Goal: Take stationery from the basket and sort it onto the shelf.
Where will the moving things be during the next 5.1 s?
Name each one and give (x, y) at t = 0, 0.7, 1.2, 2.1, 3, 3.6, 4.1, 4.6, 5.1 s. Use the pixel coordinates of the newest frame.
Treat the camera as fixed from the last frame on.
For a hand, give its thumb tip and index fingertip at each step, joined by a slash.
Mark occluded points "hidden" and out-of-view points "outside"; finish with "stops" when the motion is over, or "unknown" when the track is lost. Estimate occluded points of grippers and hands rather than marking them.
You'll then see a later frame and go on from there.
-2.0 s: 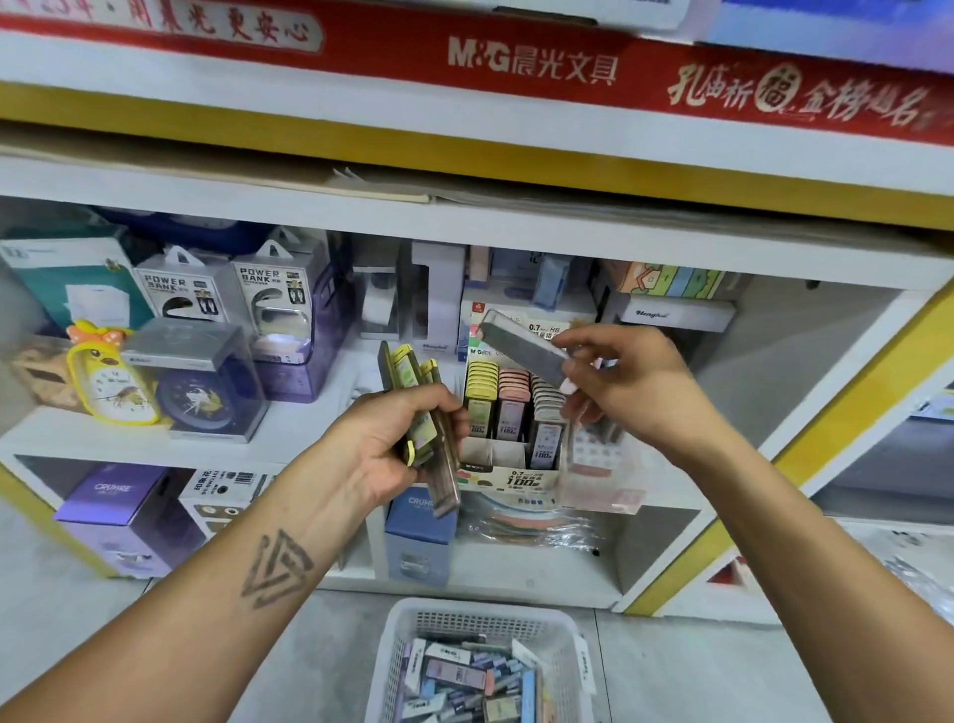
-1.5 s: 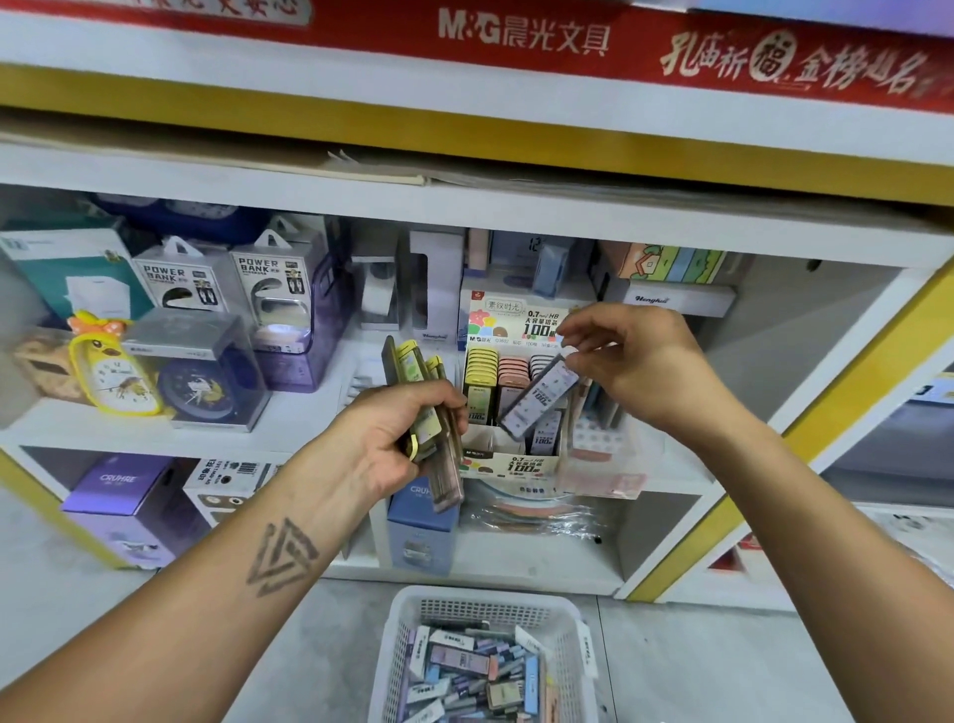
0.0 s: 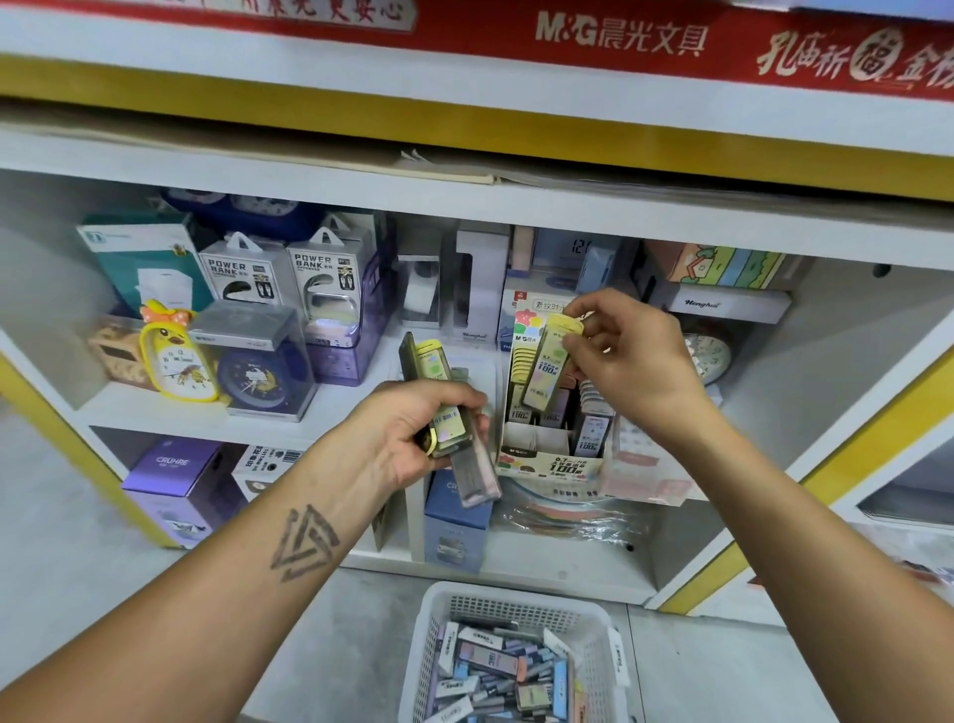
bunch of pencil lead cases: (447, 414) (461, 414) (472, 412) (477, 405) (443, 395) (457, 407) (444, 401) (490, 414) (492, 415)
pink pencil lead case: (474, 462) (497, 458) (531, 417) (563, 391) hidden hidden hidden hidden hidden
yellow pencil lead case: (441, 395) (458, 404) (475, 412) (495, 404) (572, 373) hidden hidden hidden hidden
pink pencil lead case: hidden hidden hidden (465, 380) (449, 395) (481, 412) (579, 380) (557, 396) hidden
green eraser: hidden hidden hidden (473, 443) (518, 644) stops
left hand: (486, 413)/(480, 398) (496, 419)/(504, 401) (507, 437)/(515, 409) (498, 421)/(516, 413) (464, 410)/(476, 393) (491, 435)/(495, 404) (514, 399)/(490, 408) (488, 418)/(509, 405) (493, 397)/(501, 393)
right hand: (569, 341)/(564, 321) (493, 377)/(492, 389) (550, 359)/(547, 348) (569, 356)/(570, 357) (585, 350)/(593, 327) (531, 368)/(525, 366) (591, 350)/(592, 341) (565, 363)/(560, 358) (507, 444)/(487, 380)

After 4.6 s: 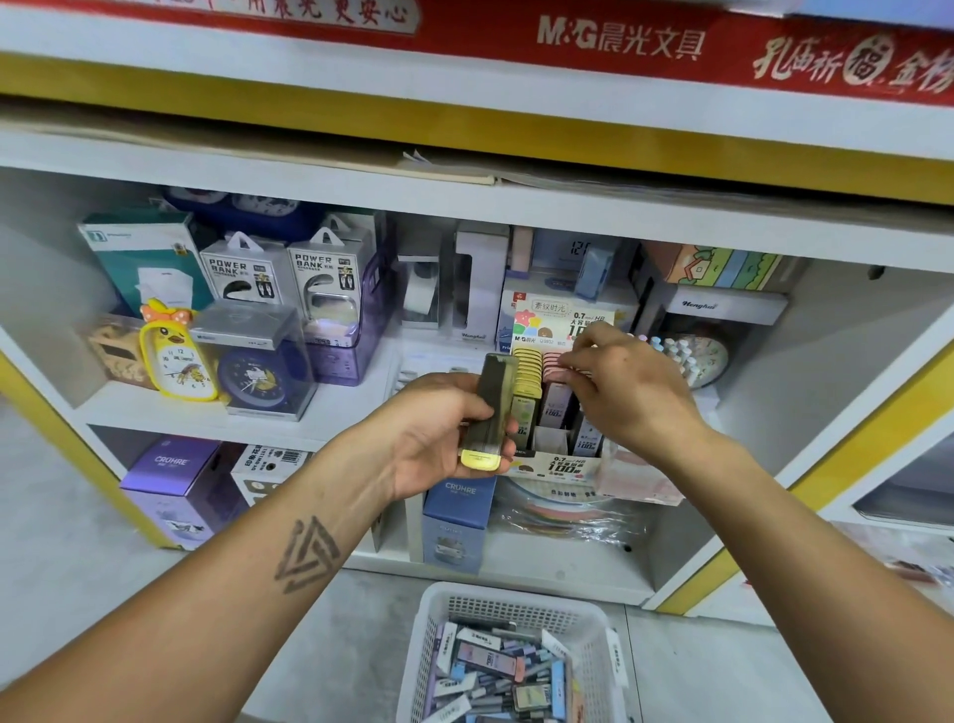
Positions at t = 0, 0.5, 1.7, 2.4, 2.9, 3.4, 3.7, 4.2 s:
bunch of pastel pens: hidden hidden hidden hidden hidden (520, 679) (500, 672) (520, 632)
left hand: (487, 417)/(508, 404) (492, 396)/(500, 393) (449, 555)/(470, 548) (479, 711)/(485, 657) (515, 715)/(506, 651) (498, 709)/(511, 676) (507, 686)/(512, 655) (537, 646)/(546, 617)
right hand: (564, 362)/(558, 358) (506, 442)/(486, 379) (528, 552)/(516, 556) (560, 711)/(571, 690) (535, 707)/(553, 710) (539, 705)/(544, 711) (551, 703)/(561, 696) (544, 689)/(532, 669)

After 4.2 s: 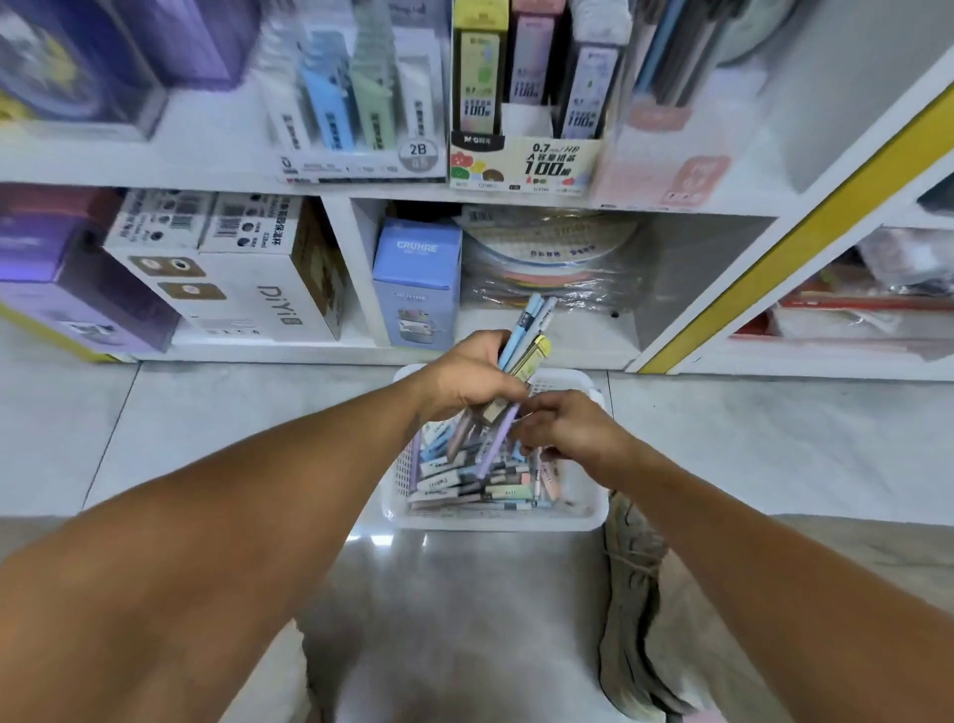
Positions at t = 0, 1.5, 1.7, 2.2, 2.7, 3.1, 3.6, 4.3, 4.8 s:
bunch of pastel pens: (499, 388) (552, 52) (565, 50) (558, 37) (551, 68) (475, 93) (333, 40) (400, 35) (489, 46)
yellow pencil lead case: (520, 370) outside outside (564, 1) (567, 34) (533, 37) outside hidden hidden
white pen: hidden (613, 139) (613, 148) (596, 163) (602, 177) (549, 182) (412, 110) (482, 114) outside
left hand: (520, 398)/(528, 370) (599, 28)/(604, 1) (618, 37)/(620, 22) (614, 34)/(625, 36) (638, 28)/(641, 42) outside/(540, 28) outside outside outside
right hand: (527, 436)/(514, 421) outside outside outside outside outside outside (437, 41)/outside outside

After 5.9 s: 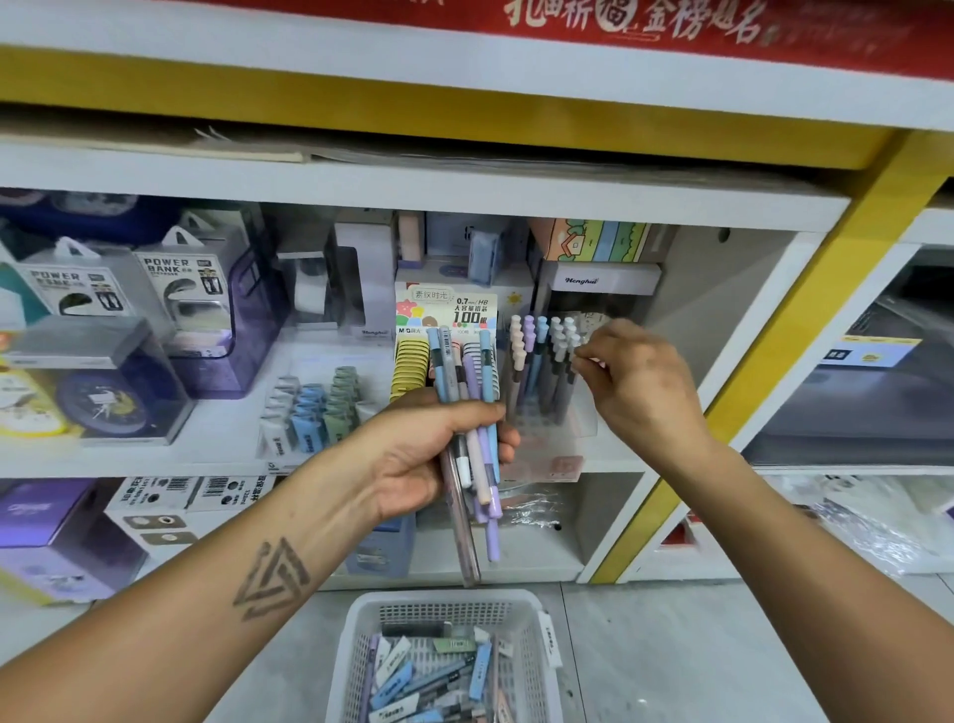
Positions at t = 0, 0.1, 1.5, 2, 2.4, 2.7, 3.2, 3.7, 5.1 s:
bunch of pastel pens: (468, 440) (468, 441) (446, 438) (448, 431) (449, 439) (451, 441) (449, 440) (449, 444) (444, 413)
blue pen: (489, 395) (493, 395) (531, 368) hidden hidden hidden hidden hidden hidden
purple pen: hidden hidden (470, 444) (495, 430) (546, 362) (535, 371) (525, 373) hidden hidden
purple pen: hidden hidden hidden hidden hidden hidden (472, 441) (560, 376) (518, 395)
purple pen: hidden hidden hidden hidden hidden hidden hidden (470, 449) (472, 409)
pale pink pen: (475, 452) (475, 456) (453, 451) (462, 442) (455, 451) (457, 451) (449, 452) (455, 452) (461, 435)
left hand: (505, 421)/(509, 426) (509, 427)/(513, 432) (486, 420)/(482, 417) (488, 407)/(496, 400) (483, 419)/(486, 414) (483, 424)/(481, 419) (489, 434)/(496, 426) (485, 422)/(495, 421) (468, 394)/(484, 385)
right hand: (582, 354)/(585, 359) (556, 345)/(557, 344) (543, 335)/(549, 342) (507, 362)/(503, 372) (582, 312)/(586, 301) (553, 338)/(553, 333) (528, 345)/(526, 349) (585, 310)/(586, 310) (502, 373)/(524, 382)

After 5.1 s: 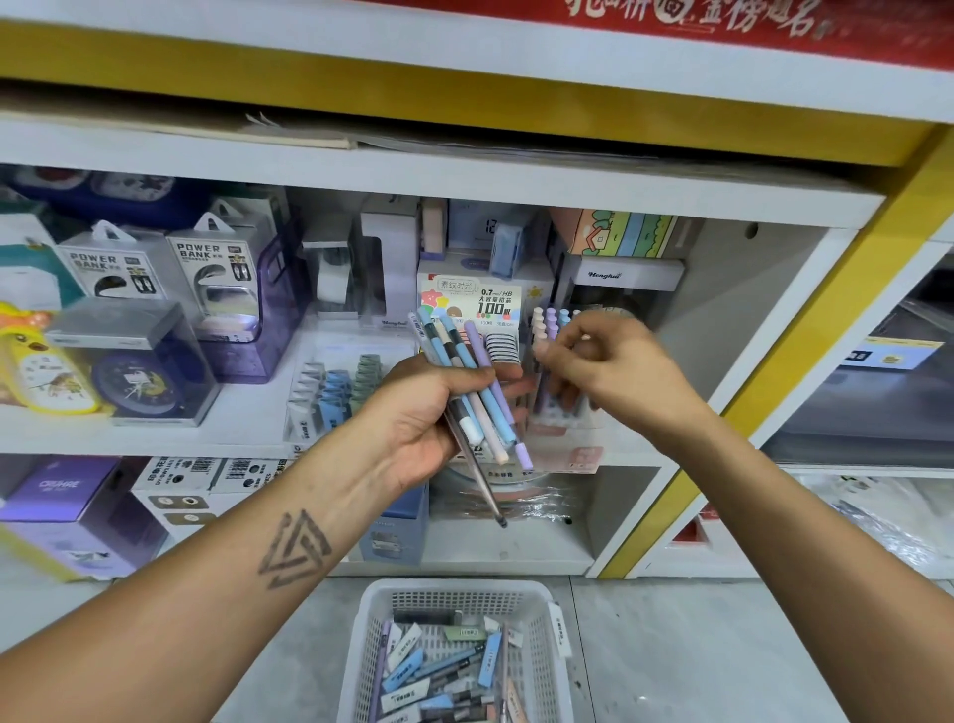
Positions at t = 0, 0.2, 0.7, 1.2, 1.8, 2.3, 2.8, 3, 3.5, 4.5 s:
bunch of pastel pens: (471, 400) (467, 388) (464, 412) (467, 409) (471, 405) (486, 430) (483, 431) (487, 432) (485, 431) (478, 435)
purple pen: (499, 397) (498, 388) (598, 366) (572, 362) (552, 380) hidden hidden hidden hidden hidden
blue pen: (480, 380) (479, 378) (481, 402) (483, 397) (491, 392) (580, 369) (577, 369) (573, 371) (569, 381) hidden
blue pen: hidden hidden hidden hidden hidden (490, 412) (489, 417) (494, 421) (491, 419) (578, 373)
pale pink pen: (487, 422) (485, 415) (480, 435) (487, 434) (495, 436) (508, 450) (499, 451) (501, 455) (497, 449) (502, 440)
left hand: (496, 382)/(511, 374) (489, 374)/(502, 362) (492, 396)/(499, 381) (494, 395)/(498, 381) (510, 394)/(517, 378) (530, 418)/(546, 410) (521, 409)/(533, 405) (526, 413)/(532, 410) (524, 410)/(531, 404) (517, 417)/(526, 404)
right hand: (529, 362)/(550, 372) (516, 426)/(526, 410) (610, 318)/(608, 314) (583, 337)/(592, 313) (560, 364)/(552, 343) (604, 320)/(610, 301) (596, 348)/(597, 331) (588, 351)/(586, 335) (576, 348)/(567, 340) (595, 340)/(604, 330)

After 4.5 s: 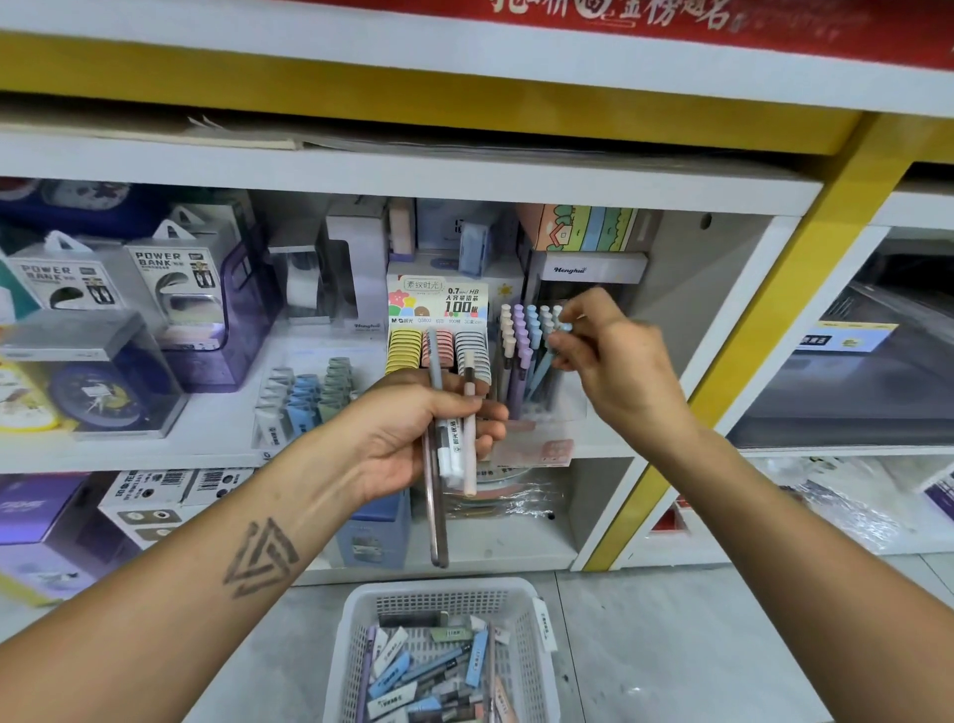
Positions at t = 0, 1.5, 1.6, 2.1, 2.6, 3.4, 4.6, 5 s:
bunch of pastel pens: (446, 432) (423, 432) (421, 428) (419, 401) (366, 420) (285, 399) (209, 451) (217, 440)
pale pink pen: (470, 435) (511, 383) (511, 388) hidden hidden hidden hidden hidden
white eraser: (450, 447) (440, 447) (438, 443) (440, 409) (429, 365) (373, 409) (350, 357) (358, 377)
left hand: (482, 412)/(493, 399) (446, 420)/(465, 392) (449, 415)/(468, 383) (441, 367)/(455, 342) (416, 369)/(428, 378) (331, 382)/(333, 368) (262, 398)/(270, 389) (265, 393)/(279, 387)
right hand: (558, 333)/(566, 322) (518, 357)/(526, 350) (517, 364)/(523, 363) (449, 398)/(461, 386) (433, 385)/(436, 323) (367, 400)/(350, 355) (364, 328)/(363, 325) (356, 345)/(359, 342)

